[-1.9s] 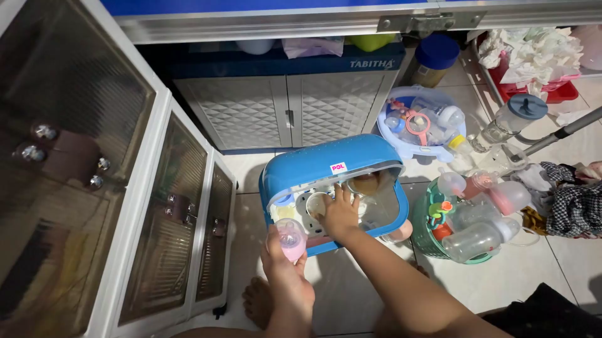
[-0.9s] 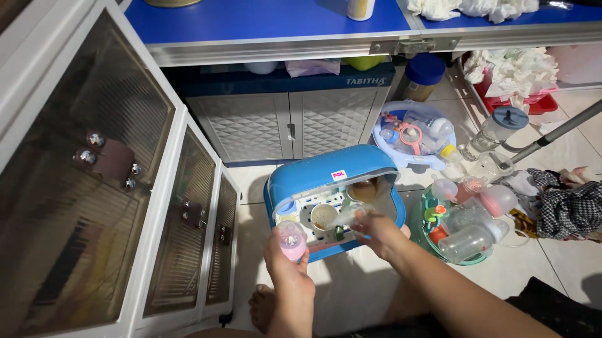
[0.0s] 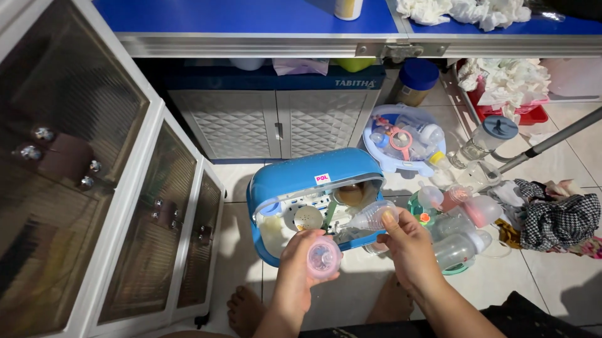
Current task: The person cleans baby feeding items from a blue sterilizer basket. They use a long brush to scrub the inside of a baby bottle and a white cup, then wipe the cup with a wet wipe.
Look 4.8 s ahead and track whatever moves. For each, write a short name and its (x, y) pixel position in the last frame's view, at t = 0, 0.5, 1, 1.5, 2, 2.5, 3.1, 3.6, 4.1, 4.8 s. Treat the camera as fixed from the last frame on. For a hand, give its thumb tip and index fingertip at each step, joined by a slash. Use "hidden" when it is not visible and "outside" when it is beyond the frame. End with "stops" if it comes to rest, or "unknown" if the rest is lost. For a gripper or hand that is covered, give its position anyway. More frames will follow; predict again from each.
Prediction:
pink bottle collar with clear cap: (323, 258) (329, 261) (326, 260) (315, 249) (314, 250) (318, 251) (300, 247) (305, 255) (320, 267) (311, 256)
clear ribbed squeeze bottle with pointed tip: (373, 216) (371, 211) (367, 214) (363, 237) (366, 235) (361, 227) (398, 210) (404, 192) (375, 206) (298, 211)
left hand: (317, 234)/(323, 232) (324, 238)/(332, 237) (321, 234)/(327, 236) (303, 233)/(306, 227) (304, 234)/(307, 227) (309, 234)/(312, 226) (287, 228)/(294, 225) (281, 224)/(312, 230) (309, 225)/(329, 232) (286, 224)/(300, 217)
right hand: (387, 214)/(379, 217) (382, 216)/(378, 205) (381, 214)/(378, 202) (359, 237)/(377, 243) (365, 230)/(379, 240) (377, 217)/(354, 218) (402, 213)/(416, 211) (411, 200)/(413, 197) (377, 224)/(378, 203) (390, 224)/(388, 210)

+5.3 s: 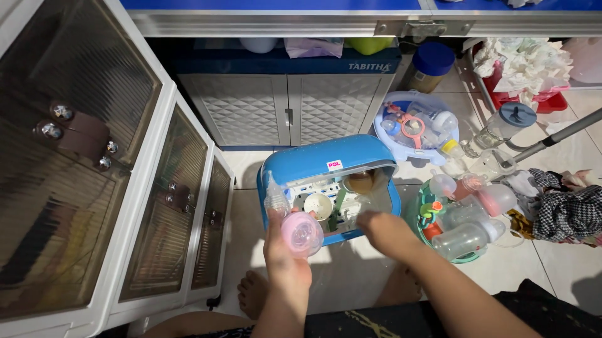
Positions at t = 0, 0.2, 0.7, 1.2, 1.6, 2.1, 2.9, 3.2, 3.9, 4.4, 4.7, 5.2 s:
pink bottle collar with clear cap: (302, 234) (304, 233) (304, 234) (299, 231) (292, 229) (288, 228) (288, 226) (287, 227) (290, 227) (294, 226) (303, 237) (318, 264)
clear ribbed squeeze bottle with pointed tip: (276, 197) (278, 197) (279, 198) (276, 195) (267, 195) (262, 194) (263, 193) (262, 193) (267, 194) (273, 182) (289, 186) (316, 209)
amber baby bottle: (361, 181) (361, 181) (354, 181) (351, 177) (337, 176) (294, 205) (297, 195) stops
small clear measuring cup: hidden hidden hidden hidden hidden hidden hidden hidden (326, 208) (324, 207) (348, 217) (352, 213)
left hand: (269, 213)/(291, 207) (275, 212)/(291, 206) (275, 211)/(290, 209) (270, 209)/(284, 206) (261, 208)/(267, 206) (256, 205)/(277, 203) (255, 205)/(270, 201) (256, 205)/(267, 205) (259, 206)/(274, 203) (260, 197)/(300, 199) (274, 202)/(314, 202) (297, 219)/(330, 199)
right hand: (369, 227)/(367, 230) (382, 199)/(357, 186) (352, 178)/(360, 173) (347, 181)/(355, 186) (336, 168)/(337, 165) (290, 217)/(295, 207) (335, 221)/(323, 230) (319, 226)/(329, 229) (327, 199)/(318, 200) (334, 209)/(322, 195) (360, 220)/(358, 208) (361, 226)/(357, 224)

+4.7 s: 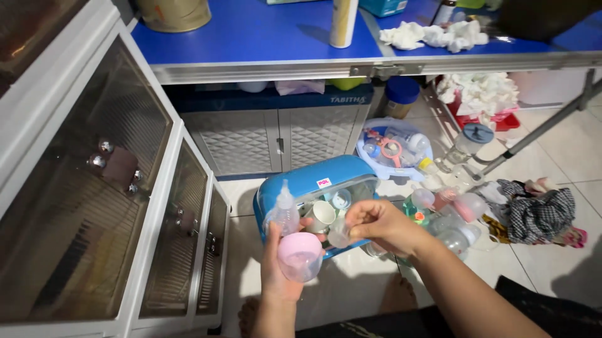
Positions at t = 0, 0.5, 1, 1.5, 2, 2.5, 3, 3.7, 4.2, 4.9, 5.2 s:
pink bottle collar with clear cap: (300, 256) (316, 279) (320, 276) (322, 272) (322, 270) (318, 268) (293, 246) (293, 243) (289, 243) (291, 241) (293, 238)
clear ribbed squeeze bottle with pointed tip: (285, 210) (310, 229) (313, 227) (319, 226) (320, 224) (313, 223) (274, 208) (270, 209) (266, 210) (269, 207) (272, 204)
small clear measuring cup: (340, 234) (342, 228) (343, 222) (341, 226) (339, 229) (336, 224) (439, 46) hidden hidden hidden (431, 41)
left hand: (272, 225)/(308, 223) (294, 238)/(322, 219) (298, 237)/(325, 218) (307, 235)/(325, 223) (307, 232)/(323, 221) (300, 232)/(319, 222) (264, 224)/(284, 214) (262, 224)/(286, 220) (257, 226)/(287, 225) (259, 222)/(290, 221) (265, 217)/(279, 214)
right hand: (350, 236)/(348, 226) (351, 240)/(347, 239) (352, 235)/(352, 227) (342, 238)/(344, 235) (338, 239)/(343, 236) (335, 238)/(342, 237) (433, 51)/(449, 32) (355, 227)/(367, 232) (345, 233)/(336, 233) (361, 207)/(356, 204) (372, 209)/(356, 199)

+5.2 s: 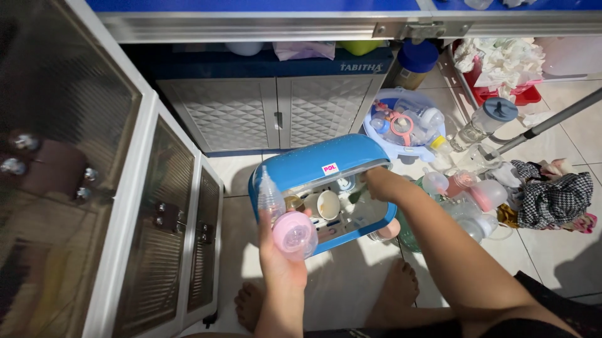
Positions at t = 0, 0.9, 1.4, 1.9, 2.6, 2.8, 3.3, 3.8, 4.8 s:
pink bottle collar with clear cap: (294, 236) (302, 246) (295, 243) (294, 245) (310, 252) (316, 258) (327, 267) (347, 271) (342, 274)
clear ribbed squeeze bottle with pointed tip: (270, 195) (281, 199) (273, 201) (273, 203) (301, 206) (313, 210) (325, 219) (354, 220) (353, 229)
green scoop spoon: hidden (304, 218) (299, 216) (302, 217) (319, 228) (328, 233) (342, 242) (329, 226) (319, 225)
small clear tube: hidden hidden hidden hidden hidden (432, 194) (472, 201) (368, 228) hidden
left hand: (263, 212)/(278, 206) (271, 219)/(295, 206) (263, 219)/(283, 205) (261, 220)/(290, 210) (289, 218)/(312, 214) (301, 221)/(320, 214) (314, 230)/(326, 216) (342, 233)/(350, 225) (340, 239)/(336, 226)
right hand: (379, 195)/(362, 183) (352, 214)/(349, 219) (348, 226)/(338, 213) (346, 213)/(342, 206) (360, 216)/(363, 217) (406, 208)/(435, 164) (442, 203)/(449, 199) (371, 236)/(370, 221) (358, 243)/(364, 260)

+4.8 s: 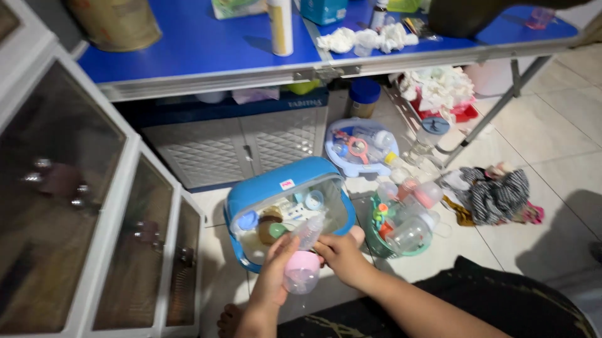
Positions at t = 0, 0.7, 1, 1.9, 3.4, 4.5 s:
pink bottle collar with clear cap: (302, 271) (301, 270) (300, 269) (276, 250) (273, 248) (269, 248)
clear ribbed squeeze bottle with pointed tip: (309, 231) (305, 229) (305, 228) (261, 211) (259, 211) (254, 212)
left hand: (296, 239)/(296, 232) (292, 235)/(304, 234) (292, 234)/(305, 237) (248, 221)/(262, 214) (248, 218)/(263, 213) (242, 219)/(258, 217)
right hand: (313, 243)/(320, 257) (313, 244)/(308, 254) (312, 245)/(308, 255) (350, 212)/(341, 204) (333, 219)/(330, 215) (317, 204)/(317, 199)

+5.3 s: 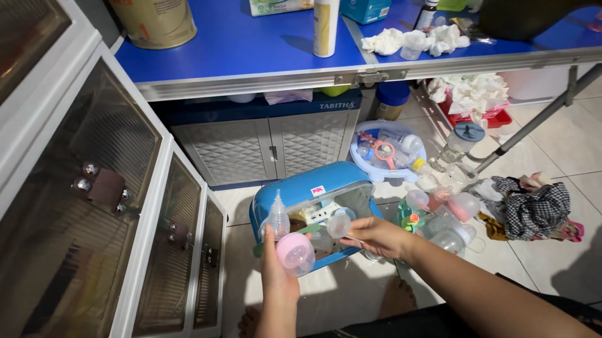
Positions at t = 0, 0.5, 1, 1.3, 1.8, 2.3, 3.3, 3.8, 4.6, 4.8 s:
pink bottle collar with clear cap: (295, 253) (312, 267) (318, 269) (320, 272) (318, 271) (315, 261) stops
clear ribbed squeeze bottle with pointed tip: (277, 216) (299, 227) (318, 229) (320, 234) (319, 232) (311, 223) (306, 222) (306, 223) (299, 222) (301, 223)
green scoop spoon: (300, 231) (275, 256) (281, 249) (284, 247) (283, 247) (273, 249) (272, 247) (273, 248) (311, 240) (312, 240)
clear plastic funnel: (340, 225) (346, 250) (335, 268) (333, 271) (331, 270) (333, 266) (343, 265) (346, 262) (391, 218) (395, 216)
long thin white brush: (362, 247) (356, 261) (349, 278) (349, 272) (347, 261) (343, 247) (353, 257) (355, 255) (384, 237) (387, 235)
left hand: (266, 226)/(278, 225) (289, 237)/(299, 234) (314, 237)/(307, 233) (319, 238)/(320, 242) (319, 238)/(317, 242) (306, 236)/(305, 227) (298, 235)/(298, 227) (298, 235)/(298, 226) (280, 232)/(304, 224) (279, 232)/(309, 225)
right hand: (348, 235)/(336, 231) (361, 261)/(347, 247) (348, 274)/(339, 266) (346, 276)/(342, 269) (343, 275)/(339, 269) (353, 271)/(342, 264) (357, 272)/(344, 257) (361, 269)/(348, 254) (393, 237)/(375, 221) (398, 234)/(377, 218)

